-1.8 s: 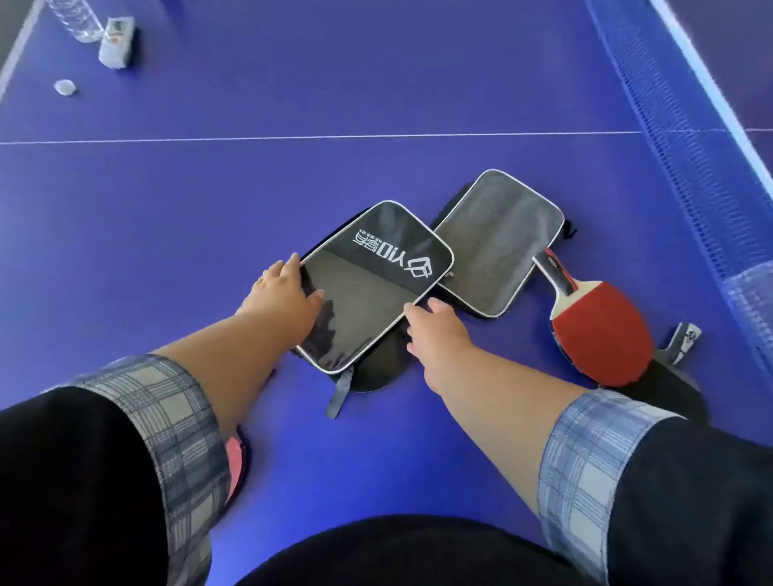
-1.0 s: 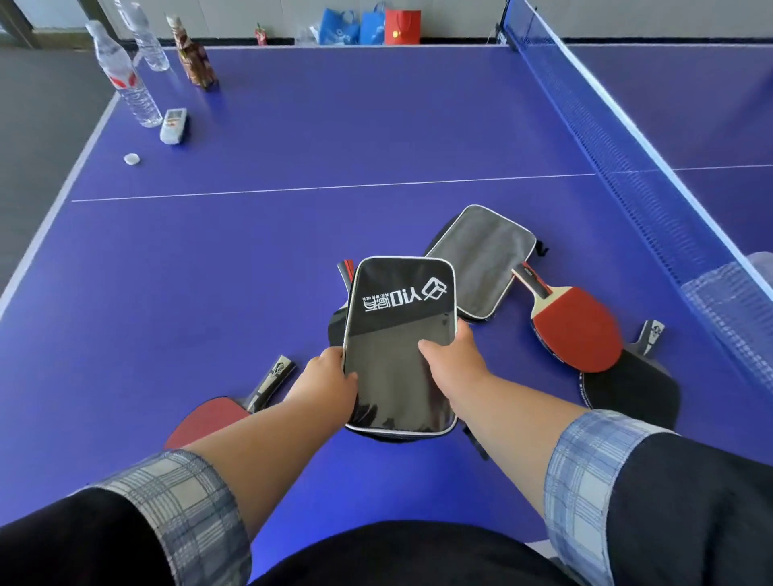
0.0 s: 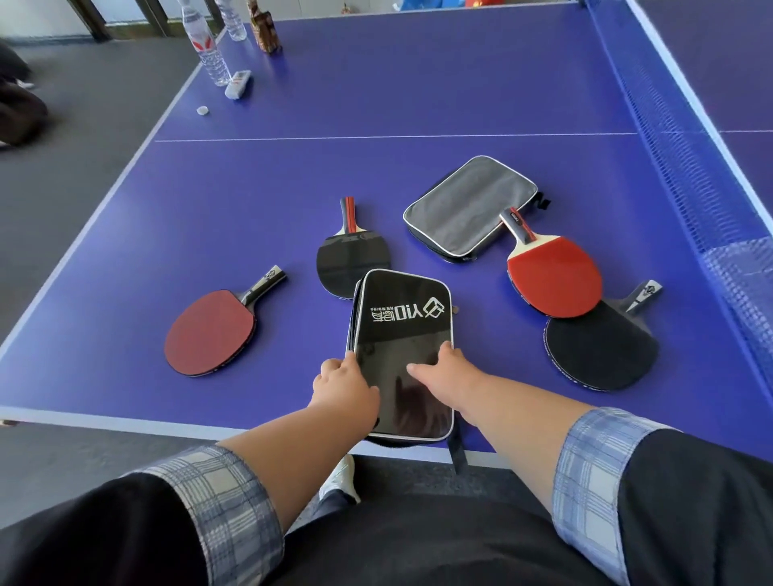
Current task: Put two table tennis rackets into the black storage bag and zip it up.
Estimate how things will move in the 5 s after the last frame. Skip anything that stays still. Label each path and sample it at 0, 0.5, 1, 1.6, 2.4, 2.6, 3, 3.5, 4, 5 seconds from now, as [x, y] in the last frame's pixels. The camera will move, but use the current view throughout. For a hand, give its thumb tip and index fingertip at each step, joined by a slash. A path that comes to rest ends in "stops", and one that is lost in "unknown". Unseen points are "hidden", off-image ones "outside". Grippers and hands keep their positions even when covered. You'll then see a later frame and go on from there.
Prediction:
black storage bag with white logo: [403, 356] [395, 340] [429, 358] [424, 350] [435, 357] stops
bright red racket with red-striped handle: [551, 271] [551, 271] [551, 271] [551, 271] [549, 268] [560, 242] [490, 242] [376, 341] [359, 363] [375, 311]
left hand: [371, 383]/[356, 363] [442, 378]/[435, 329] [473, 424]/[472, 371] [457, 399]/[467, 375] [521, 273]/[509, 258] [526, 249]/[514, 224] [451, 242]/[448, 224] [346, 323]/[347, 308] [327, 339]/[341, 336] [562, 322]/[560, 305]
right hand: [409, 360]/[449, 339] [401, 299]/[421, 299] [524, 339]/[539, 289] [489, 364]/[517, 338] [576, 270]/[597, 259] [587, 253]/[608, 232] [524, 240]/[530, 236] [405, 344]/[418, 339] [388, 371]/[401, 374] [645, 356]/[654, 351]

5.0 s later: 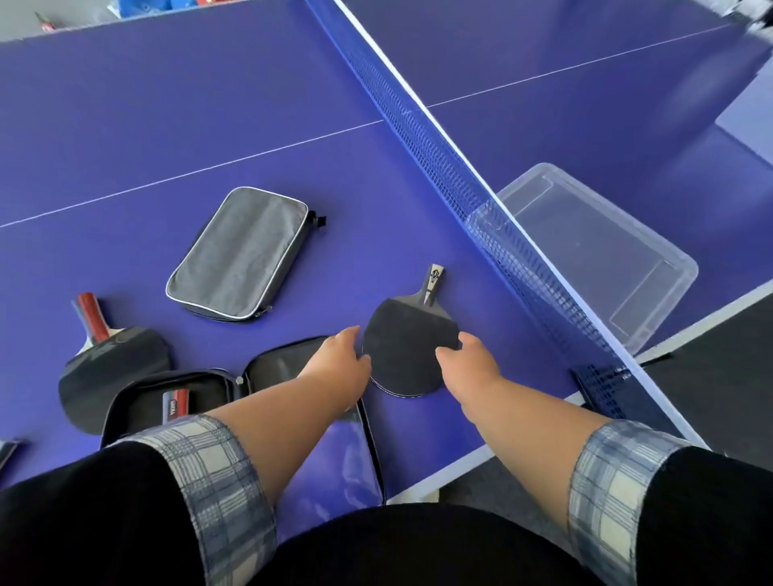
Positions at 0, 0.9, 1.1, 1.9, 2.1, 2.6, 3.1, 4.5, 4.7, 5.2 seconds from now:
black storage bag with white logo: [254, 411] [254, 411] [254, 411] [254, 411] [254, 411] [254, 411] [254, 411] [308, 403] [309, 402] [241, 449]
black racket with gray-black handle: [411, 342] [368, 352] [291, 392] [174, 515] [172, 516] [190, 510] [252, 466] [245, 433] stops
left hand: [364, 353]/[362, 331] [326, 352]/[327, 341] [239, 397]/[242, 386] [113, 525]/[118, 531] [102, 535]/[110, 534] [132, 519]/[131, 497] [203, 473]/[188, 453] [381, 384]/[358, 357] [381, 372]/[358, 353] [238, 412]/[243, 390]
right hand: [445, 350]/[454, 335] [409, 327]/[408, 324] [329, 359]/[329, 355] [225, 495]/[227, 492] [221, 498]/[241, 485] [229, 486]/[245, 475] [288, 427]/[296, 391] [398, 342]/[402, 350] [390, 332]/[394, 342] [235, 400]/[211, 401]

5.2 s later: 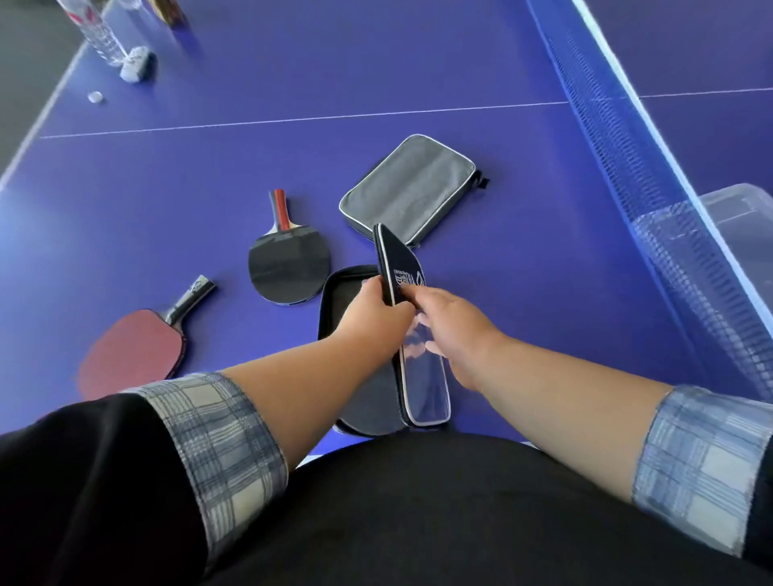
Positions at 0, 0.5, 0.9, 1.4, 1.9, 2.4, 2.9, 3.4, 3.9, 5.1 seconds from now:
black storage bag with white logo: [384, 344] [373, 348] [380, 351] [375, 354] [378, 359] [382, 357] [385, 359] [387, 356] [389, 349] [386, 340]
left hand: [406, 307]/[411, 293] [331, 344]/[325, 297] [328, 349]/[341, 303] [410, 333]/[393, 295] [406, 339]/[392, 303] [407, 340]/[395, 304] [349, 259]/[345, 254] [327, 265]/[321, 275] [306, 336]/[314, 326] [295, 385]/[309, 377]
right hand: [408, 296]/[389, 290] [368, 373]/[369, 331] [388, 372]/[404, 316] [432, 287]/[428, 275] [422, 263]/[429, 270] [364, 249]/[356, 251] [357, 256]/[345, 251] [335, 318]/[350, 282] [337, 317]/[348, 282] [342, 313]/[352, 281]

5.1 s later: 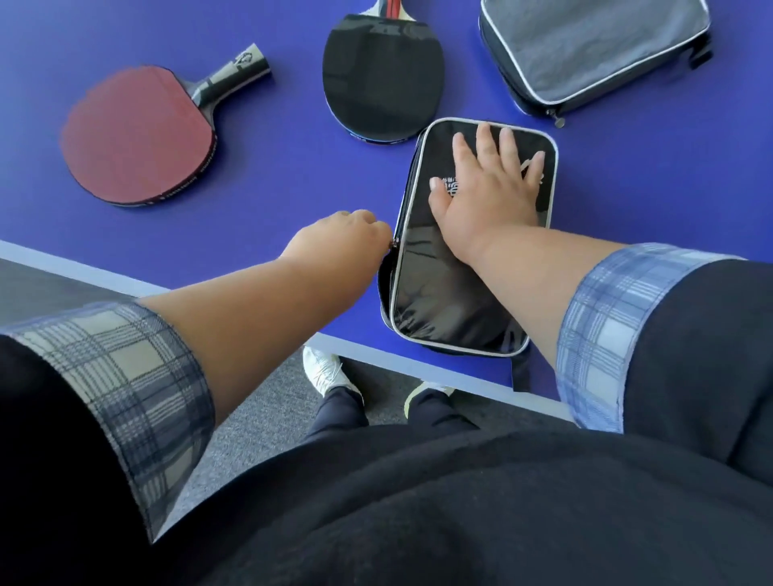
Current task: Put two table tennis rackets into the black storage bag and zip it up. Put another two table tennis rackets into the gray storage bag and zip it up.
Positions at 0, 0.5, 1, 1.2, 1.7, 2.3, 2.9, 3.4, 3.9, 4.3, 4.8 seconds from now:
black storage bag with white logo: [471, 238] [464, 234] [464, 234] [463, 235] [460, 233] [461, 239] [464, 262] [682, 309] [750, 329] [771, 334] outside
left hand: [351, 253]/[371, 250] [334, 252]/[361, 241] [379, 335]/[372, 335] [409, 351]/[398, 352] [483, 368]/[471, 365] [507, 367]/[506, 364] [419, 295]/[411, 279] [661, 325]/[637, 297] [738, 356]/[720, 337] [752, 338]/[709, 290] [534, 243]/[496, 206]
right hand: [439, 181]/[463, 140] [410, 285]/[411, 220] [409, 280]/[408, 214] [410, 278]/[406, 215] [426, 256]/[403, 212] [463, 266]/[455, 212] [503, 286]/[506, 288] [760, 334]/outside outside outside [626, 219]/[663, 187]

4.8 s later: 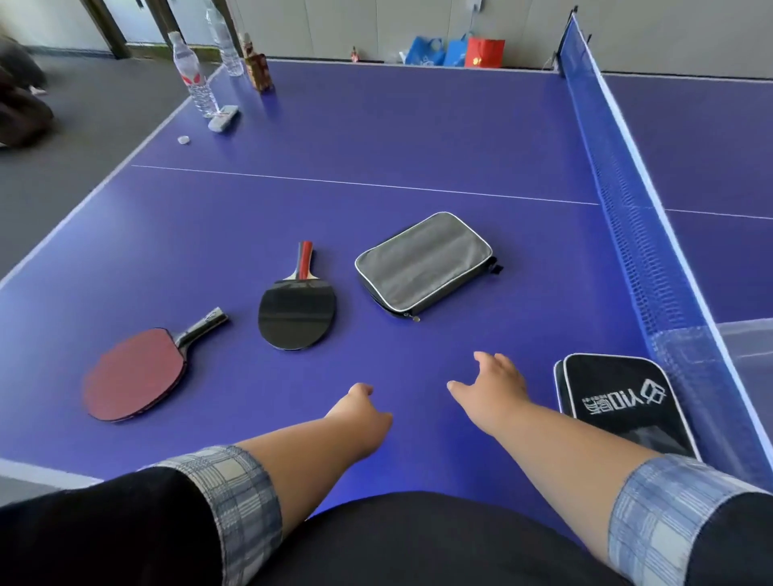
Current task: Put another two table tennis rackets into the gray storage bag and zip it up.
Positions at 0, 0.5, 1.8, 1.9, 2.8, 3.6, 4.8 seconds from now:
gray storage bag: [424, 263] [424, 263] [387, 335] [373, 354] [370, 412] [422, 416] [424, 416]
left hand: [385, 406]/[366, 382] [324, 312]/[319, 296] [331, 371]/[325, 357] [320, 398]/[312, 383] [321, 468]/[320, 427] [465, 549]/[465, 483] [253, 343]/[246, 317]
right hand: [448, 379]/[478, 352] [380, 313]/[413, 299] [414, 376]/[424, 344] [405, 394]/[415, 360] [368, 454]/[403, 429] [535, 466]/[555, 416] [314, 310]/[333, 300]

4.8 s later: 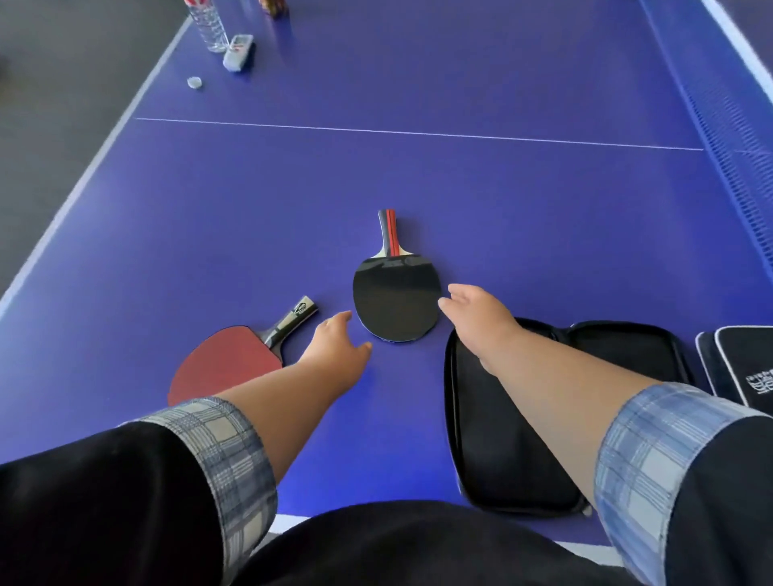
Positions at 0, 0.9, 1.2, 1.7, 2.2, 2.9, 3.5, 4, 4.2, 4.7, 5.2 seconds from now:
black racket with red-striped handle: [396, 291] [428, 296] [501, 368] [521, 445] [514, 424] [518, 411] stops
dark red racket with gray-black handle: [230, 365] [230, 365] [230, 365] [230, 365] [230, 365] [230, 365] [253, 381] [363, 382] [434, 396] [513, 422] [503, 418]
left hand: [367, 340]/[345, 308] [389, 299]/[395, 271] [460, 369]/[459, 343] [480, 441]/[475, 420] [465, 434]/[463, 394] [284, 434]/[279, 394] [213, 363]/[207, 337] [308, 355]/[315, 363] [381, 373]/[384, 386] [468, 437]/[472, 448] [465, 427]/[458, 415]
right hand: [444, 299]/[451, 282] [459, 308]/[469, 282] [536, 378]/[542, 350] [566, 466]/[569, 432] [535, 482]/[560, 415] [356, 450]/[368, 406] [256, 397]/[268, 403] [387, 379]/[411, 372] [468, 388]/[486, 374] [552, 407]/[551, 402] [550, 410]/[555, 380]

